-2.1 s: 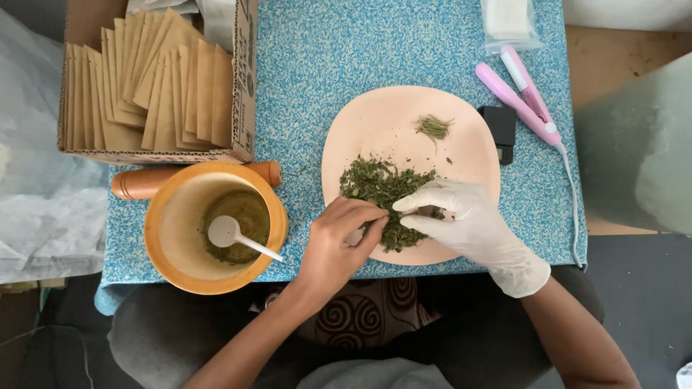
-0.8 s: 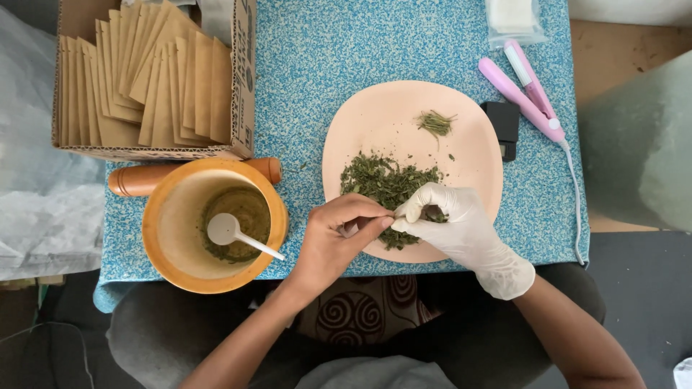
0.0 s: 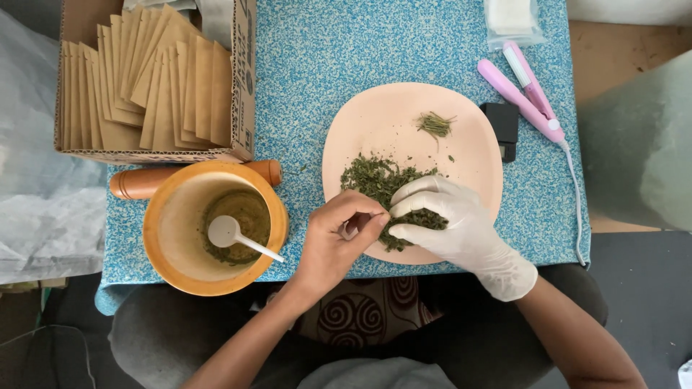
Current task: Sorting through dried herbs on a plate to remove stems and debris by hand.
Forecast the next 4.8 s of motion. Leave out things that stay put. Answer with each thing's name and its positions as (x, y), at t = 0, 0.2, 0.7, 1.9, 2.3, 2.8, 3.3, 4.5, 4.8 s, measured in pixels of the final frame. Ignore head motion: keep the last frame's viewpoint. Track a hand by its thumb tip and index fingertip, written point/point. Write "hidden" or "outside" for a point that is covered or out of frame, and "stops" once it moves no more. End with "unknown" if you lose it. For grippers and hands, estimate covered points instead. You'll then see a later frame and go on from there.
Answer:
thin dried herb sprig: (389, 216) (389, 217) (394, 217) (395, 215) (407, 203) (390, 212) (391, 216) (390, 219) (391, 213)
left hand: (384, 214)/(387, 219) (385, 216)/(388, 221) (387, 218)/(389, 221) (385, 220)/(387, 221) (379, 214)/(384, 196) (382, 215)/(386, 214) (385, 219)/(389, 219) (386, 217)/(388, 217) (380, 212)/(382, 210)
right hand: (391, 228)/(394, 214) (390, 222)/(392, 216) (414, 207)/(408, 202) (401, 204)/(399, 208) (405, 201)/(401, 206) (407, 205)/(399, 204) (395, 214)/(394, 210) (399, 226)/(398, 212) (409, 219)/(405, 208)

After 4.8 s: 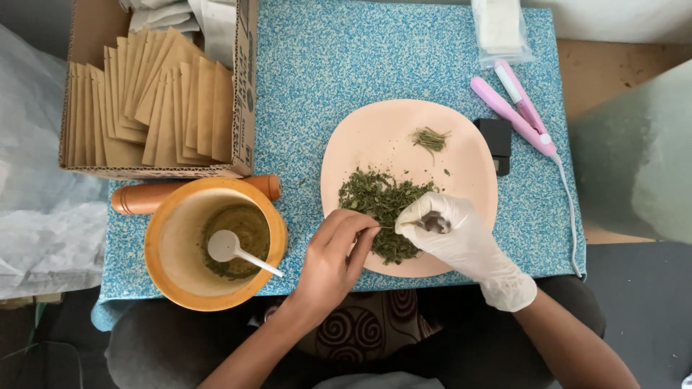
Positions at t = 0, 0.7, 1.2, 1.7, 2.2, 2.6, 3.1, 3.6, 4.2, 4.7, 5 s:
thin dried herb sprig: (388, 227) (392, 231) (389, 230) (385, 231) (386, 231) (383, 226) (433, 134) (431, 139) hidden hidden hidden
left hand: (376, 226)/(378, 225) (385, 235)/(387, 235) (382, 232)/(386, 229) (379, 229)/(385, 232) (382, 233)/(385, 235) (377, 230)/(380, 231) (352, 223)/(367, 207) (353, 221)/(363, 204) (328, 217)/(333, 203) (343, 209)/(343, 211) (352, 213)/(356, 211)
right hand: (406, 232)/(402, 222) (397, 231)/(396, 226) (393, 233)/(393, 230) (390, 236)/(391, 233) (389, 239)/(387, 229) (390, 231)/(386, 223) (436, 130)/(438, 128) (434, 135)/(435, 130) (418, 175)/(412, 168) (395, 206)/(390, 204) (403, 213)/(403, 212)

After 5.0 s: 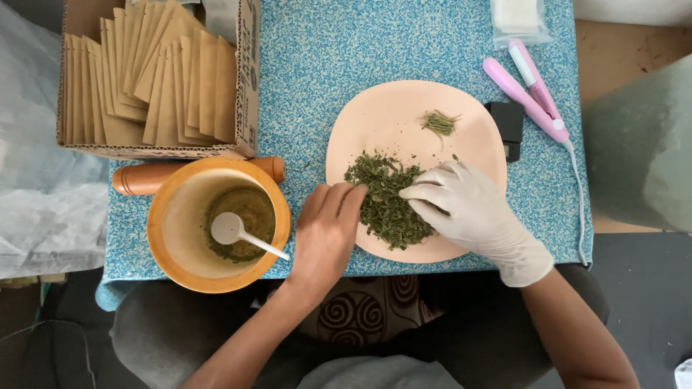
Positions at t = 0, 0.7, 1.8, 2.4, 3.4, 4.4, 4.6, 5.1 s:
left hand: (359, 196)/(363, 194) (368, 205)/(374, 211) (376, 212)/(388, 212) (382, 212)/(384, 214) (376, 203)/(376, 206) (375, 203)/(375, 205) (375, 205)/(376, 206) (378, 207)/(381, 209)
right hand: (411, 197)/(410, 196) (405, 212)/(415, 212) (406, 208)/(410, 207) (399, 210)/(409, 212) (405, 187)/(408, 180) (403, 199)/(402, 196) (401, 203)/(398, 200) (398, 207)/(394, 204)

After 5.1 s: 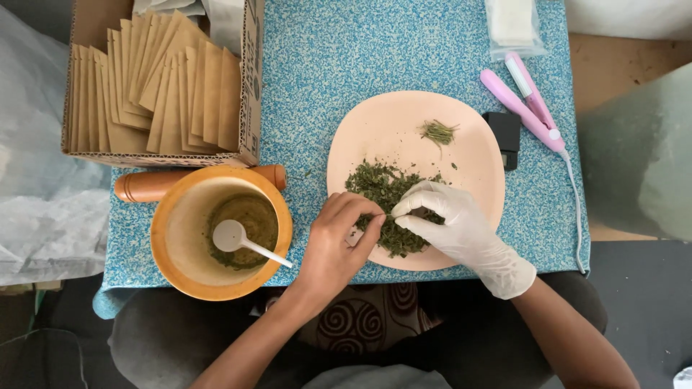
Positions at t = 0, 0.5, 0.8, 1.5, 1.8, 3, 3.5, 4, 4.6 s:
thin dried herb sprig: (390, 215) (391, 214) (393, 218) (391, 214) (389, 219) (438, 128) hidden hidden hidden
left hand: (379, 216)/(382, 217) (380, 214)/(383, 216) (386, 219)/(389, 220) (379, 214)/(380, 218) (384, 218)/(384, 223) (380, 216)/(384, 202) (404, 232)/(402, 208) (402, 230)/(393, 209) (387, 219)/(390, 216)
right hand: (399, 215)/(395, 212) (399, 218)/(393, 207) (401, 217)/(394, 205) (404, 213)/(393, 200) (391, 217)/(397, 212) (442, 121)/(448, 119) (405, 194)/(404, 184) (405, 200)/(407, 194) (397, 211)/(402, 210)

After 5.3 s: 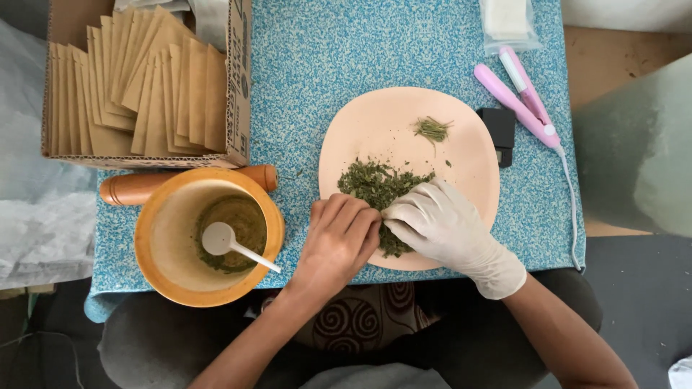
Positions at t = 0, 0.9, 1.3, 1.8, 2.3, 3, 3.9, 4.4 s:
thin dried herb stem: hidden hidden hidden (383, 217) (385, 215) (387, 212) (404, 189) (442, 129)
left hand: (378, 220)/(379, 222) (366, 216)/(369, 219) (370, 218)/(373, 220) (375, 219)/(377, 220) (381, 220)/(382, 213) (375, 218)/(376, 219) (352, 210)/(353, 187) (347, 215)/(337, 225)
right hand: (386, 218)/(394, 219) (396, 207)/(399, 208) (386, 223)/(388, 207) (388, 216)/(392, 216) (390, 212)/(393, 214) (398, 209)/(398, 210) (410, 181)/(433, 211) (457, 123)/(450, 131)

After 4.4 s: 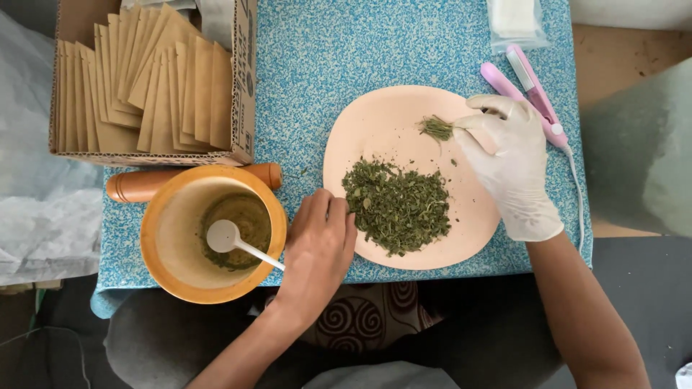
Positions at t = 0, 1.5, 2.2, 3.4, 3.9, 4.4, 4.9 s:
left hand: (350, 214)/(340, 224) (379, 223)/(378, 199) (366, 213)/(359, 209) (379, 221)/(384, 223) (379, 219)/(381, 226) (379, 222)/(375, 239) (382, 222)/(378, 236)
right hand: (462, 122)/(455, 129) (385, 222)/(385, 217) (437, 167)/(432, 170) (392, 215)/(396, 216) (392, 218)/(392, 218) (391, 219)/(387, 218) (386, 216)/(391, 216)

